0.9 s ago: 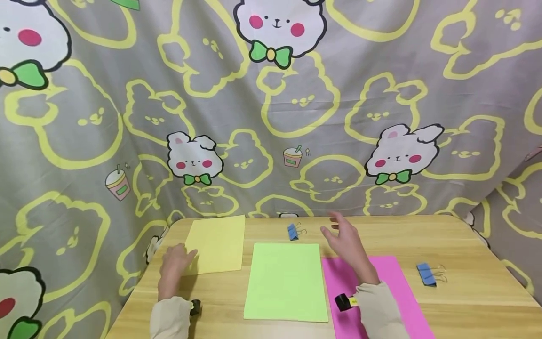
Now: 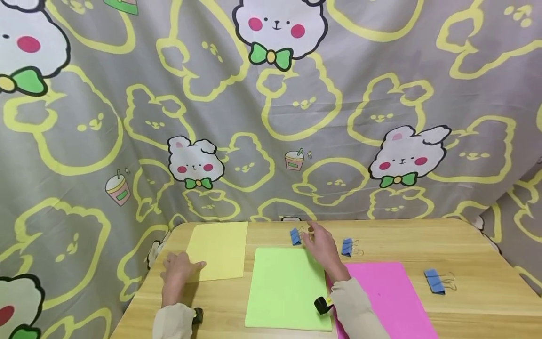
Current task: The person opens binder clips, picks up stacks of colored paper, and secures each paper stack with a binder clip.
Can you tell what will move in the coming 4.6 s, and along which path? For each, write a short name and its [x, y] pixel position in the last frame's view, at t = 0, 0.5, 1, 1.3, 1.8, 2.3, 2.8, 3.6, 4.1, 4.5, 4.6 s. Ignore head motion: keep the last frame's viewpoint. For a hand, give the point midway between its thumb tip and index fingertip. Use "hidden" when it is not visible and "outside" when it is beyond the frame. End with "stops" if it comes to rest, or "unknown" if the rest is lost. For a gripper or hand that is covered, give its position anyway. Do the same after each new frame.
blue binder clip: [296, 237] [297, 236] [299, 232] [302, 235] [327, 236] [355, 246] [367, 245] [366, 245] stops
left hand: [195, 267] [194, 267] [194, 266] [193, 265] [191, 261] [192, 259] [193, 258] [186, 264] [189, 251] [188, 244] [189, 243]
right hand: [306, 229] [302, 229] [304, 229] [308, 229] [334, 230] [360, 238] [373, 238] [371, 239] [366, 244] stops

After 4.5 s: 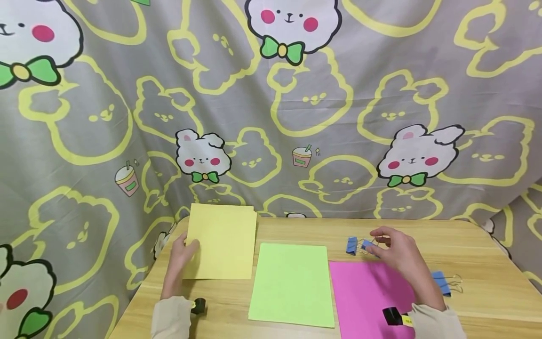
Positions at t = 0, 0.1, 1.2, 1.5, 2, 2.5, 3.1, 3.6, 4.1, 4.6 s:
yellow paper stack: [220, 242] [220, 242] [223, 223] [225, 230] [226, 224] [225, 225] [227, 224] [223, 218] [248, 224] [275, 236]
blue binder clip: [369, 247] [369, 247] [369, 244] [369, 244] [370, 244] [369, 245] [370, 245] [382, 240] [382, 243] [372, 243]
left hand: [194, 238] [195, 237] [200, 230] [206, 241] [209, 234] [210, 234] [211, 237] [207, 231] [230, 234] [256, 240]
right hand: [370, 245] [372, 244] [373, 242] [372, 241] [373, 242] [373, 243] [375, 243] [391, 242] [395, 244] [385, 244]

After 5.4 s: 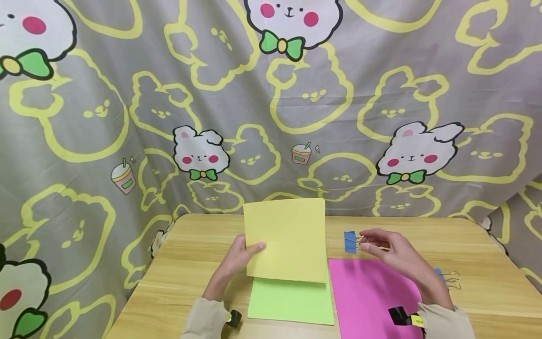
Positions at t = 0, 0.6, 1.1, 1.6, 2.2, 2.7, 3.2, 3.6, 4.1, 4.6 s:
yellow paper stack: [286, 240] [292, 242] [295, 244] [298, 245] [300, 244] [301, 245] [303, 246] [309, 268] [300, 285] [276, 274]
blue binder clip: [351, 242] [346, 244] [343, 244] [339, 245] [337, 246] [337, 246] [340, 241] [338, 248] [321, 257] [294, 237]
left hand: [266, 242] [273, 245] [275, 244] [277, 247] [280, 249] [282, 251] [279, 247] [273, 255] [283, 251] [258, 240]
right hand: [362, 240] [359, 244] [357, 244] [351, 245] [348, 246] [349, 245] [351, 236] [346, 239] [324, 245] [342, 235]

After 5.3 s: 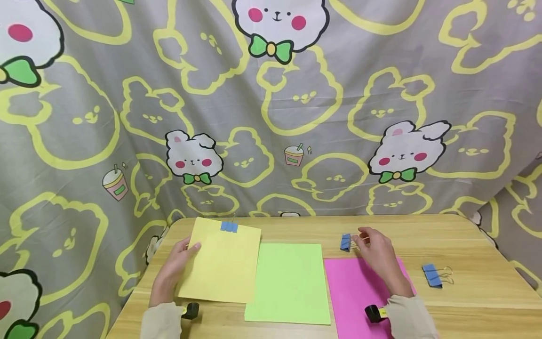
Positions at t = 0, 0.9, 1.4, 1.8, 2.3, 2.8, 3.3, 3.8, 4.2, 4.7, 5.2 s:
yellow paper stack: [222, 261] [215, 263] [213, 265] stops
green paper stack: [289, 282] [289, 282] [289, 282] [289, 282] [289, 282] [289, 282] [291, 284] [290, 287] [291, 289] [293, 290] [284, 253]
blue binder clip: [229, 227] [221, 233] stops
blue binder clip: [346, 243] [346, 243] [349, 243] [355, 245] [361, 243] [368, 243] stops
left hand: [200, 242] [190, 252] [189, 252] [191, 251] [250, 241] [290, 254] [289, 259] [286, 265] [285, 270] [284, 267] [265, 246]
right hand: [358, 235] [358, 242] [361, 240] [362, 243] [371, 242] [376, 242] stops

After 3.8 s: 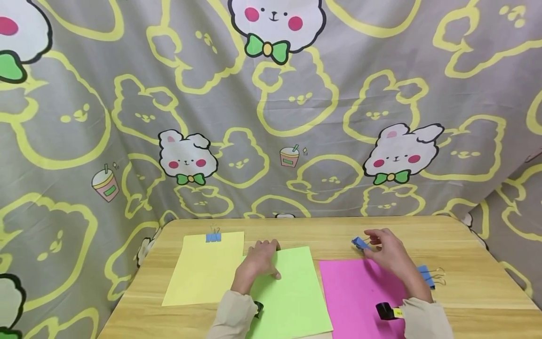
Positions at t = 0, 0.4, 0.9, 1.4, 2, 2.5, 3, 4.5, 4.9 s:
green paper stack: [288, 293] [287, 295] [286, 295] [277, 257] [281, 227] [283, 225] [286, 222] [292, 235] [295, 234]
blue binder clip: [361, 244] [361, 244] [362, 244] [362, 244] [361, 245] [361, 244] [359, 244] [349, 238] [348, 236]
left hand: [281, 267] [280, 272] [279, 269] [260, 248] [265, 231] [268, 232] [270, 228] [274, 234] [277, 235]
right hand: [367, 245] [368, 245] [369, 245] [370, 244] [370, 245] [369, 244] [368, 245] [362, 236] [362, 233]

